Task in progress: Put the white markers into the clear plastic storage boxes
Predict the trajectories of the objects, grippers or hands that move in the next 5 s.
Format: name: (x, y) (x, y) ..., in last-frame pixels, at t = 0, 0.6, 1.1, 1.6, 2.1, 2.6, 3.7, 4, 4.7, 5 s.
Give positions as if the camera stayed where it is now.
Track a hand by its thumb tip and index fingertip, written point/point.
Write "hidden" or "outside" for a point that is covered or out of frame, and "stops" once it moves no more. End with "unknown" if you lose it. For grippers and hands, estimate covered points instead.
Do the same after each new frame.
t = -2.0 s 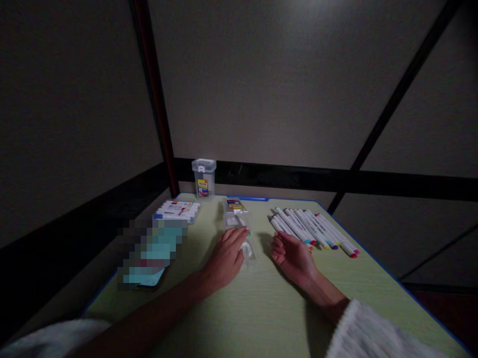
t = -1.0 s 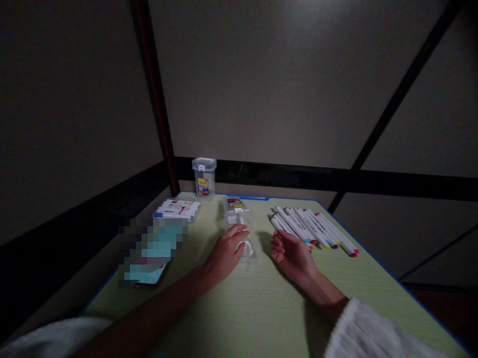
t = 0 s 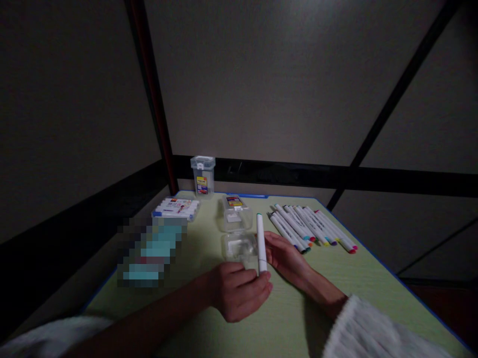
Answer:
white marker with green ends: (261, 245) (270, 244) (269, 249) (271, 264) (262, 235) (258, 225) (252, 229) (251, 228) (247, 225) (244, 222)
left hand: (262, 293)/(272, 295) (262, 264)/(260, 248) (268, 272)/(266, 263) (268, 290)/(271, 280) (242, 232)/(242, 235) (236, 230)/(228, 218) (248, 241)/(251, 227) (250, 241)/(254, 230) (245, 239)/(248, 228) (242, 239)/(245, 229)
right hand: (265, 237)/(260, 236) (274, 233)/(269, 229) (274, 233)/(264, 231) (291, 222)/(275, 229) (290, 225)/(285, 228) (288, 229)/(281, 226) (265, 239)/(260, 235) (261, 242)/(262, 236) (258, 247)/(258, 245) (256, 251)/(255, 243)

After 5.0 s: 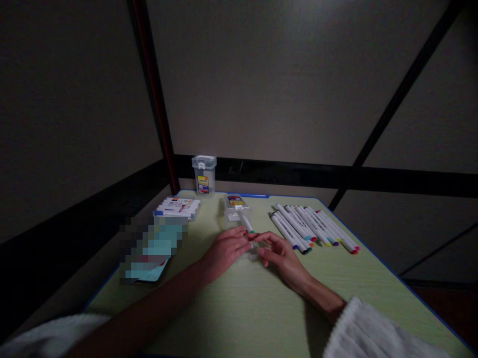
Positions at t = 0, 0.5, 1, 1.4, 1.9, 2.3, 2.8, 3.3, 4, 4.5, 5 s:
white marker with dark blue end: (283, 232) (283, 232) (282, 229) (278, 230) (283, 207) (259, 222) (255, 234) (255, 229) (257, 235) stops
left hand: (243, 238)/(246, 228) (240, 239)/(246, 228) (249, 244)/(252, 241) (250, 246)/(252, 244) (250, 246)/(252, 241) (243, 232)/(244, 225) (238, 226)/(243, 229) (236, 225)/(235, 232) (239, 230)/(240, 234) (240, 230)/(236, 238) (241, 231)/(237, 238)
right hand: (256, 250)/(256, 243) (259, 244)/(261, 244) (287, 234)/(291, 235) (283, 238)/(288, 239) (289, 218)/(290, 225) (276, 228)/(278, 239) (273, 230)/(275, 239) (289, 220)/(281, 227) (278, 224)/(280, 237) stops

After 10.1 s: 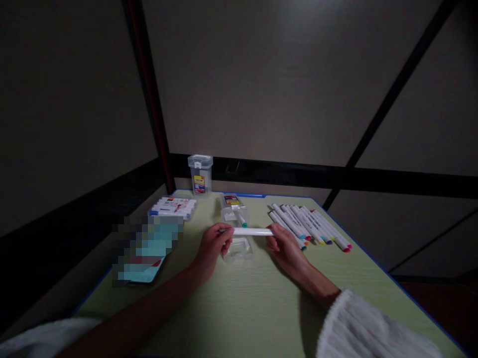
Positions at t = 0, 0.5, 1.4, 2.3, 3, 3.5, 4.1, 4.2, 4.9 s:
left hand: (235, 228)/(232, 232) (239, 232)/(236, 230) (234, 229)/(231, 234) (235, 228)/(231, 238) (233, 225)/(238, 230) (233, 225)/(237, 228) (225, 222)/(221, 225) (225, 221)/(221, 225) (235, 225)/(235, 222)
right hand: (272, 226)/(272, 237) (271, 225)/(273, 236) (273, 223)/(272, 233) (274, 222)/(274, 235) (276, 223)/(269, 233) (275, 225)/(268, 228) (281, 225)/(275, 227) (280, 224)/(275, 226) (271, 228)/(267, 230)

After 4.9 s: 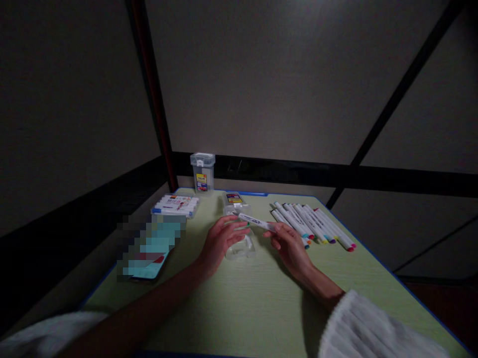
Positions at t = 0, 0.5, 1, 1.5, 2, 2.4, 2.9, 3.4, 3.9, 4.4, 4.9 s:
white marker with dark blue end: (255, 222) (253, 223) (251, 225) (249, 223) (247, 223) (246, 222) (243, 222) (241, 223) (237, 216) stops
right hand: (273, 226)/(269, 228) (267, 229)/(263, 229) (262, 235)/(257, 230) (260, 237)/(254, 228) (258, 239)/(252, 227) (257, 242)/(251, 225) (256, 244)/(254, 232) (252, 247)/(247, 243) (253, 249)/(246, 239) (253, 247)/(248, 242) (270, 231)/(271, 236)

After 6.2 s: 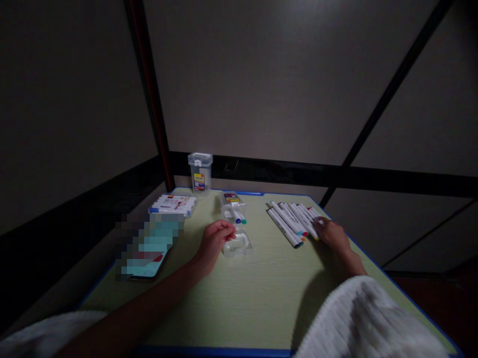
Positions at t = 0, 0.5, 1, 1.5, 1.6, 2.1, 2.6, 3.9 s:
white marker with light blue ends: (288, 221) (285, 220) (280, 221) (273, 221) (273, 221) (273, 221) (272, 219) (269, 207)
bunch of white markers: hidden (298, 221) (291, 222) (285, 222) stops

